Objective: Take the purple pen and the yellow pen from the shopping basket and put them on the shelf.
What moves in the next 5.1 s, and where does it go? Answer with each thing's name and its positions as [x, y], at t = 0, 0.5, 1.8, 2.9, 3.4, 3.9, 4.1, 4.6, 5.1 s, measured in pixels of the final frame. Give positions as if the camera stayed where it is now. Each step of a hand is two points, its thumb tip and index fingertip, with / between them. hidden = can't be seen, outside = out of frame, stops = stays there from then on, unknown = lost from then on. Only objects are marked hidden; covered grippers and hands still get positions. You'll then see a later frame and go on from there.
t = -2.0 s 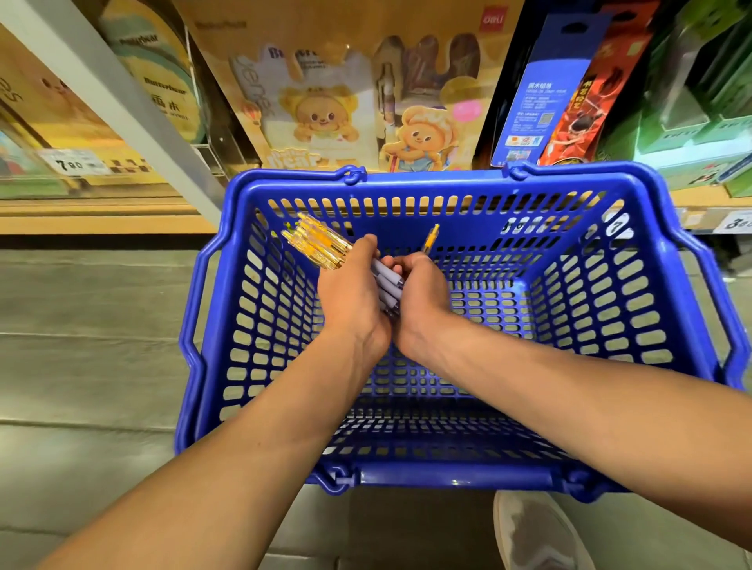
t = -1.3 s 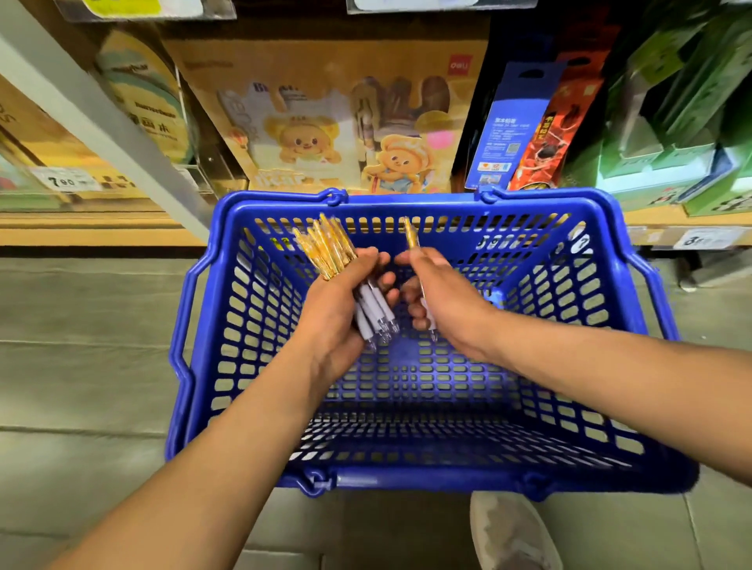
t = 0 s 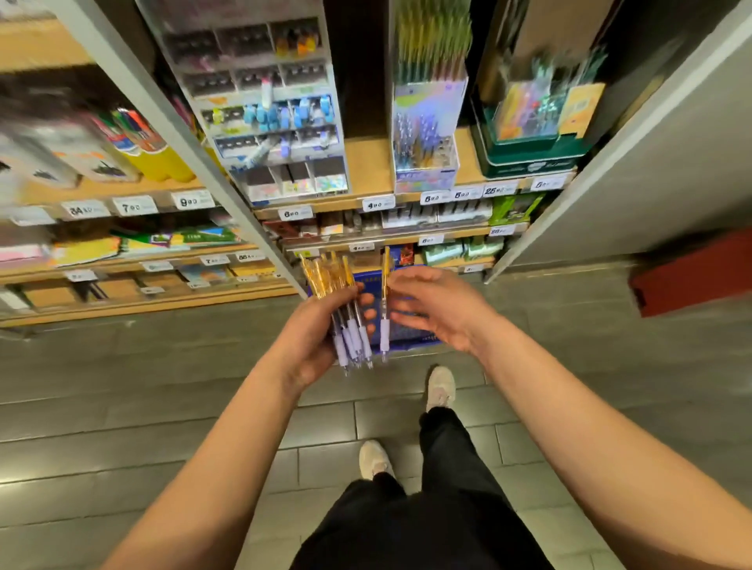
bunch of yellow pens with lilac grips: [340, 308] [407, 250] [429, 190] stops
yellow pen with lilac grip: [385, 303] [472, 242] [452, 106] [445, 118] stops
yellow pen with lilac grip: hidden hidden hidden [444, 166] [472, 107] [453, 116] [451, 122] [455, 109] [455, 109]
yellow pen with lilac grip: hidden hidden hidden hidden hidden hidden hidden [443, 176] [463, 102]
left hand: [358, 291]/[366, 292] [428, 223]/[434, 230] [444, 177]/[443, 182] [441, 167]/[445, 172] [444, 174]/[443, 186] [444, 177]/[450, 185] [446, 177]/[450, 186] [446, 171]/[450, 183] [442, 175]/[442, 184]
right hand: [388, 282]/[386, 278] [476, 210]/[465, 214] [456, 106]/[457, 103] [442, 167]/[441, 166] [481, 104]/[481, 105] [455, 120]/[456, 118] [451, 126]/[453, 126] [440, 160]/[441, 167] [471, 100]/[470, 96]

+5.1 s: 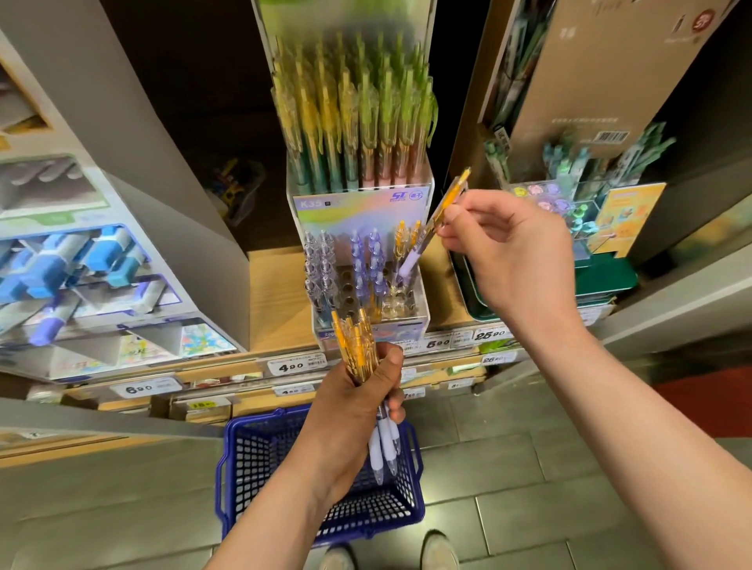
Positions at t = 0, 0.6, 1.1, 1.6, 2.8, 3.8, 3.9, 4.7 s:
yellow pen with lilac grip: [431, 227] [399, 264] [399, 261] [399, 261] hidden hidden hidden hidden
yellow pen with lilac grip: hidden hidden [381, 375] [390, 373] [412, 264] [416, 260] [416, 260] hidden
yellow pen with lilac grip: hidden hidden hidden hidden hidden [424, 269] [432, 253] [402, 277]
left hand: [399, 352]/[400, 363] [385, 357]/[382, 352] [382, 350]/[393, 345] [383, 354]/[397, 360] [386, 357]/[404, 355] [368, 350]/[394, 344] [369, 351]/[395, 342] [376, 367]/[408, 362]
right hand: [447, 214]/[445, 211] [409, 258]/[407, 252] [373, 329]/[384, 341] [379, 337]/[386, 334] [416, 262]/[419, 252] [443, 256]/[447, 239] [445, 243]/[455, 226] [406, 280]/[409, 272]

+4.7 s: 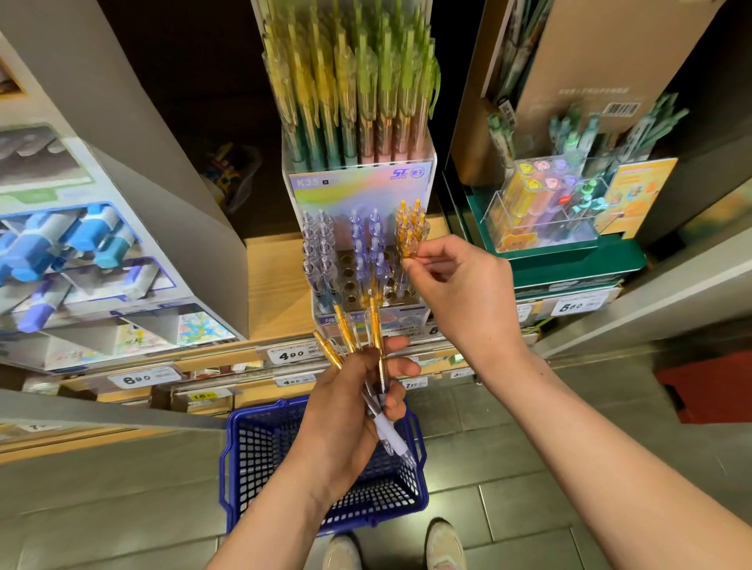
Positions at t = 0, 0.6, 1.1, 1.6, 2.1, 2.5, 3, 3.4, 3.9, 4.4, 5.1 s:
yellow pen with lilac grip: [378, 353] [391, 358] [395, 362] [451, 230] [420, 258] [422, 259] [422, 259] hidden hidden hidden hidden
yellow pen with lilac grip: hidden hidden hidden hidden hidden hidden [399, 348] [439, 247] [408, 269] stops
yellow pen with lilac grip: hidden hidden hidden hidden hidden hidden [388, 398] [381, 400] [384, 391] [398, 363] [476, 234]
left hand: [379, 352]/[411, 347] [393, 346]/[411, 355] [388, 343]/[414, 356] [383, 342]/[387, 343] [392, 367]/[372, 360] [401, 351]/[391, 350] [409, 344]/[411, 350] [403, 357]/[381, 369] [397, 350]/[389, 354] [398, 347]/[418, 337] [417, 340]/[417, 331]
right hand: [408, 262]/[411, 254] [376, 322]/[393, 318] [392, 318]/[390, 304] [466, 217]/[477, 207] [418, 254]/[424, 243] [424, 272]/[429, 265] [403, 321]/[395, 321] [447, 241]/[454, 225] [410, 276]/[420, 264] [422, 294]/[422, 290] [489, 225]/[486, 224]

